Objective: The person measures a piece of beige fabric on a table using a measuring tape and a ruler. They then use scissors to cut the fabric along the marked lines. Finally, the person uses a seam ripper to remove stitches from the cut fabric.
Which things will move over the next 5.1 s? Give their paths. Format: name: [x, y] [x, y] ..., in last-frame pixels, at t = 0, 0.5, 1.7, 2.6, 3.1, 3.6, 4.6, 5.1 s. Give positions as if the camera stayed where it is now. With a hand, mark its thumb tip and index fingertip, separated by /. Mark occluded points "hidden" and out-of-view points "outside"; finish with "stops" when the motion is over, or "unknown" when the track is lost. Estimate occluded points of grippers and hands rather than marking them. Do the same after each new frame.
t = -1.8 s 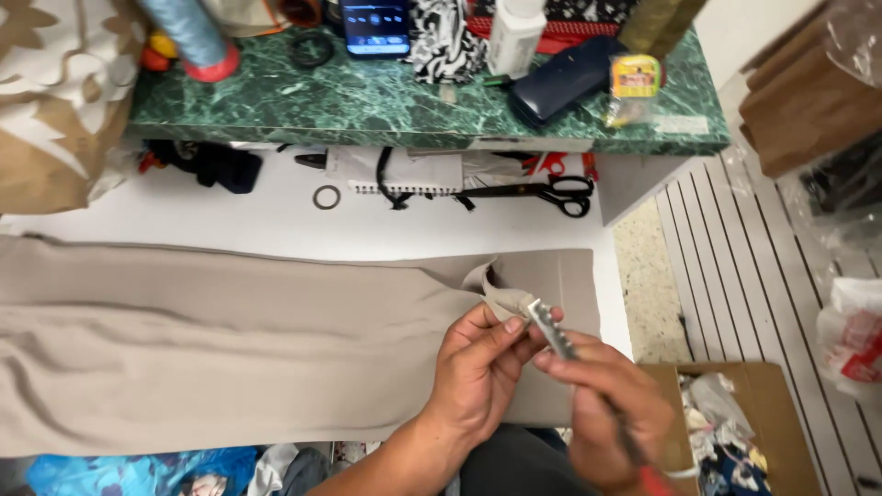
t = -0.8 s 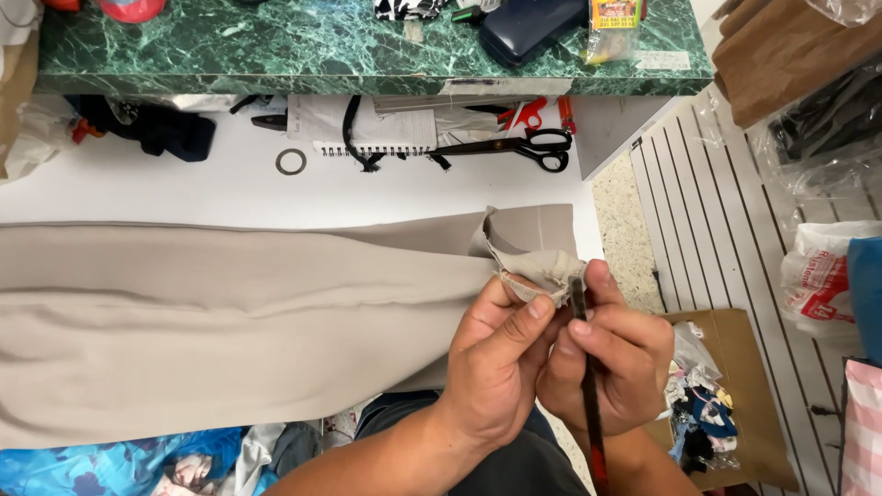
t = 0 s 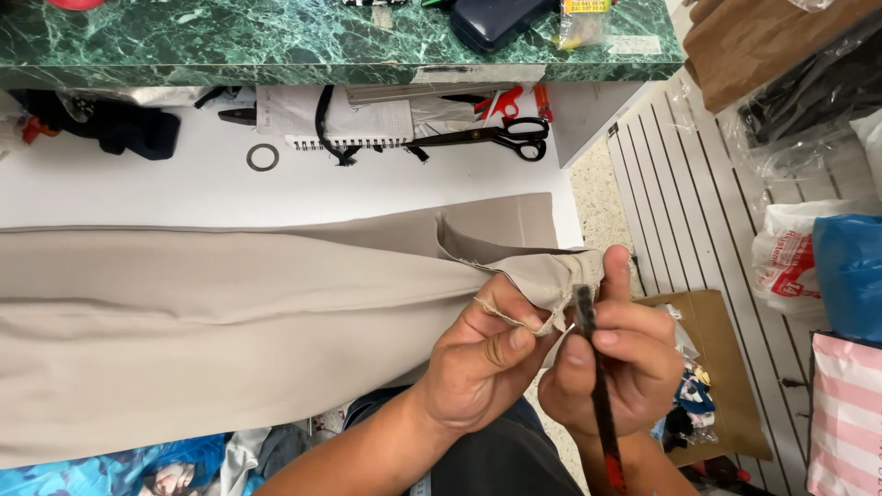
beige trousers: [227, 331] [219, 332] [214, 326] [196, 322] [193, 302] [206, 303] [212, 299] [223, 312]
thin metal blade tool with red end: [601, 397] [617, 402] [489, 338] [542, 304] [550, 322] [501, 351] [573, 326] [531, 295]
narrow beige fabric strip: hidden hidden hidden [461, 305] [452, 286] [450, 297] [456, 296] [437, 335]
left hand: [527, 336]/[525, 327] [496, 326]/[497, 327] [446, 349]/[444, 349] [454, 330]/[436, 354] [450, 297]/[456, 316] [445, 314]/[434, 341] [433, 363]/[411, 358] [420, 367]/[406, 374]
right hand: [587, 343]/[604, 340] [629, 390]/[593, 360] [442, 317]/[454, 312] [486, 281]/[510, 267] [492, 310]/[477, 296] [463, 331]/[474, 326] [536, 299]/[527, 296] [468, 288]/[491, 281]

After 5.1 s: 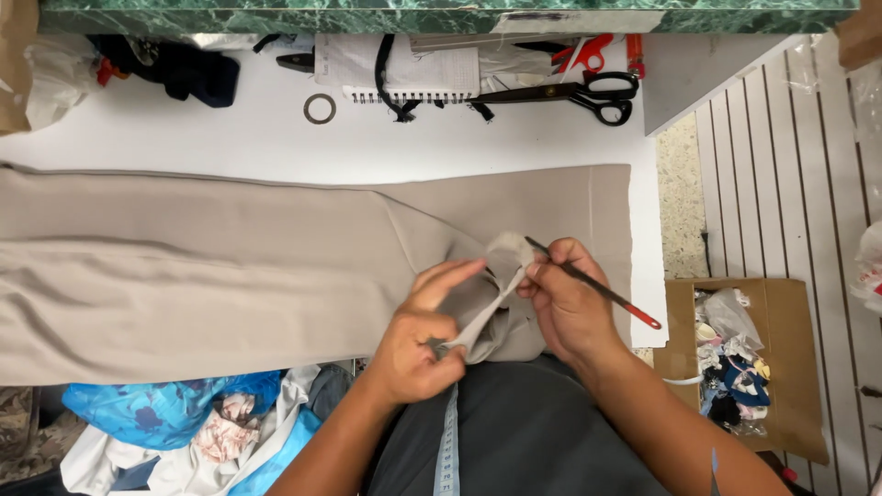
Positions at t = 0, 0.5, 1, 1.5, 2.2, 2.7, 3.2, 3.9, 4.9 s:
beige trousers: [276, 276] [276, 285] [271, 294] [267, 292] [262, 294] [265, 293] [286, 284] [282, 300] [280, 299]
thin metal blade tool with red end: [594, 284] [554, 309] [583, 287] [537, 326] [546, 384] [623, 339] [496, 301] [534, 271] [610, 335]
narrow beige fabric strip: [485, 314] [474, 302] [471, 339] [470, 337] [477, 316] [440, 291] [324, 206] stops
left hand: [467, 352]/[452, 356] [492, 330]/[483, 329] [479, 349]/[467, 373] [469, 353]/[469, 369] [484, 338]/[479, 353] [440, 312]/[436, 321] [364, 317]/[365, 316] [423, 299]/[430, 296] [362, 282]/[370, 278]
right hand: [524, 269]/[550, 264] [492, 305]/[515, 282] [515, 271]/[551, 249] [487, 302]/[503, 304] [495, 356]/[507, 356] [597, 304]/[580, 299] [471, 327]/[491, 290] [526, 292]/[531, 254] [571, 364]/[579, 327]

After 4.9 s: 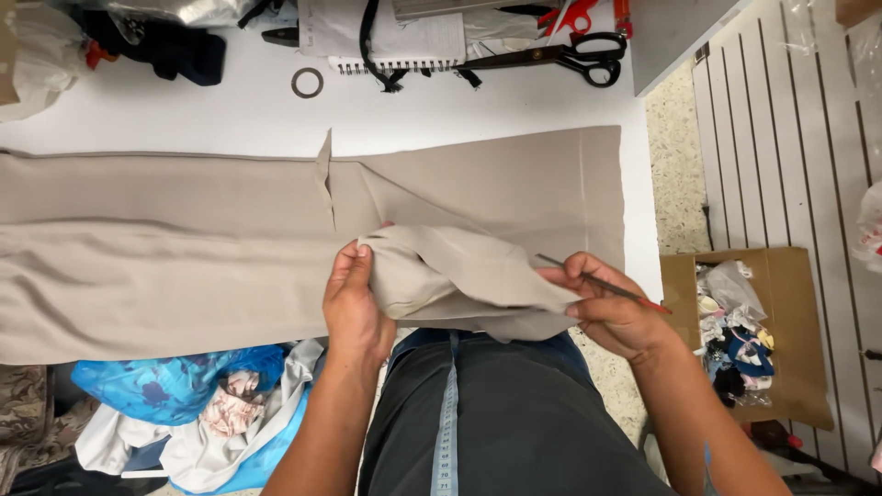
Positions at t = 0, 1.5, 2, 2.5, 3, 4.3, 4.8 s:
beige trousers: [276, 255] [278, 249] [262, 257] [263, 247] [215, 253] [224, 255] [199, 283]
thin metal blade tool with red end: [604, 284] [604, 252] [561, 248] [553, 238] [544, 228] [502, 226] [507, 224]
left hand: [356, 241]/[364, 238] [572, 240]/[569, 236] [489, 250]/[479, 250] [353, 288]/[340, 247] [466, 268]/[447, 200] [484, 221]/[464, 247] [422, 262]/[421, 285]
right hand: [566, 315]/[573, 278] [566, 244]/[598, 237] [533, 261]/[546, 237] [546, 215]/[545, 222] [513, 253]/[515, 225] [476, 228]/[496, 213] [483, 253]/[484, 234]

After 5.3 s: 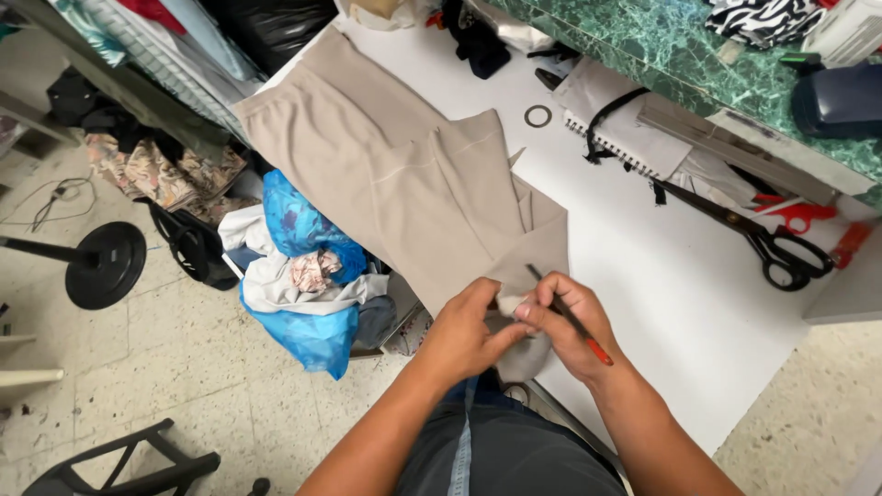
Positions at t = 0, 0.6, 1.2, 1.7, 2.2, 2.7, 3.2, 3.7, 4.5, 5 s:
beige trousers: [407, 193] [420, 195] [405, 182] [397, 174] [394, 174] [383, 176] [384, 179] [395, 181] [403, 183] [390, 181]
thin metal blade tool with red end: [569, 314] [571, 315] [580, 274] [581, 367] [575, 357] [565, 361] [558, 299] [497, 310] [595, 281] [539, 310]
left hand: [528, 329]/[508, 302] [522, 312]/[525, 310] [517, 313]/[512, 314] [521, 288]/[513, 299] [502, 287]/[501, 299] [469, 289]/[470, 296] [462, 264]/[465, 270] [447, 276]/[448, 276] [416, 263]/[420, 247] [481, 278]/[495, 260]
right hand: [522, 308]/[549, 307] [533, 321]/[549, 311] [551, 290]/[542, 274] [561, 341]/[539, 312] [547, 325]/[558, 326] [546, 338]/[552, 334] [504, 284]/[532, 267] [475, 299]/[484, 286] [529, 275]/[545, 266] [500, 292]/[510, 286]

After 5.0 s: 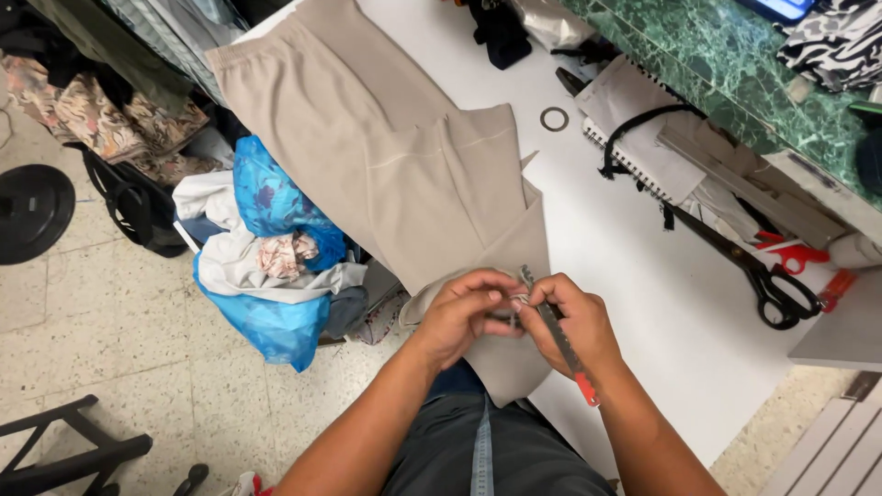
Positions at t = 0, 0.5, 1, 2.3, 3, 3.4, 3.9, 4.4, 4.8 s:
thin metal blade tool with red end: [560, 336] [578, 310] [577, 317] [597, 373] [638, 362] [558, 292] [554, 291] [586, 288] [561, 250]
narrow beige fabric strip: hidden hidden hidden [527, 326] [493, 315] hidden hidden hidden hidden
left hand: [498, 293]/[514, 275] [524, 291]/[521, 303] [519, 294]/[510, 306] [500, 349]/[515, 368] [464, 324]/[477, 343] [318, 294]/[319, 321] [473, 292]/[478, 281] [469, 289]/[480, 307] [493, 288]/[504, 288]
right hand: [518, 311]/[530, 306] [527, 277]/[542, 281] [530, 281]/[552, 285] [569, 342]/[590, 345] [618, 348]/[608, 314] [499, 289]/[524, 288] [508, 277]/[523, 277] [540, 267]/[553, 272] [520, 257]/[529, 252]

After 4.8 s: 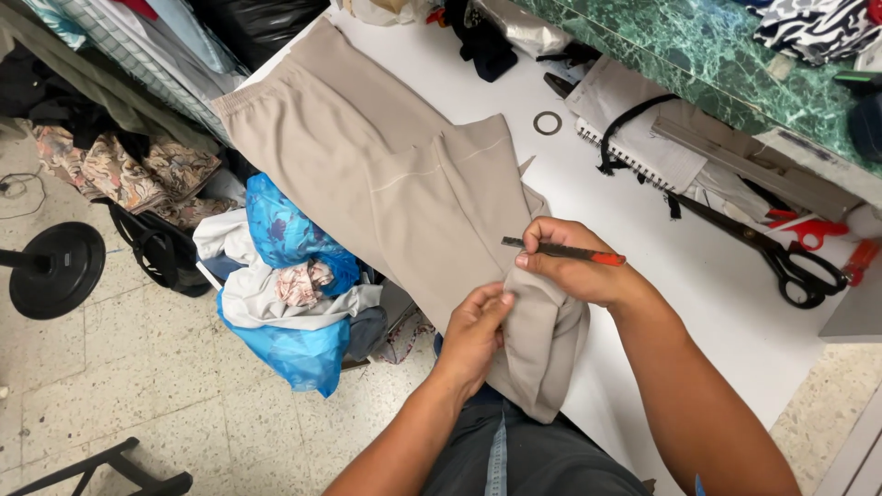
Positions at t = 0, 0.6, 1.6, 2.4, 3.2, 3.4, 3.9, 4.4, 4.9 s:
thin metal blade tool with red end: [564, 251] [566, 333] [577, 341] [590, 317] [588, 306] [586, 334] [572, 332] [538, 310] [540, 321]
left hand: [502, 295]/[513, 294] [500, 282]/[515, 277] [498, 286]/[512, 292] [511, 306]/[518, 299] [516, 319]/[527, 271] [517, 326]/[524, 263] [505, 320]/[492, 244] [489, 319]/[486, 292] [483, 325]/[471, 254]
right hand: [525, 262]/[533, 256] [525, 320]/[537, 310] [540, 322]/[541, 322] [546, 308]/[545, 302] [551, 298]/[550, 296] [552, 326]/[551, 321] [541, 321]/[541, 320] [508, 305]/[505, 300] [512, 315]/[509, 309]

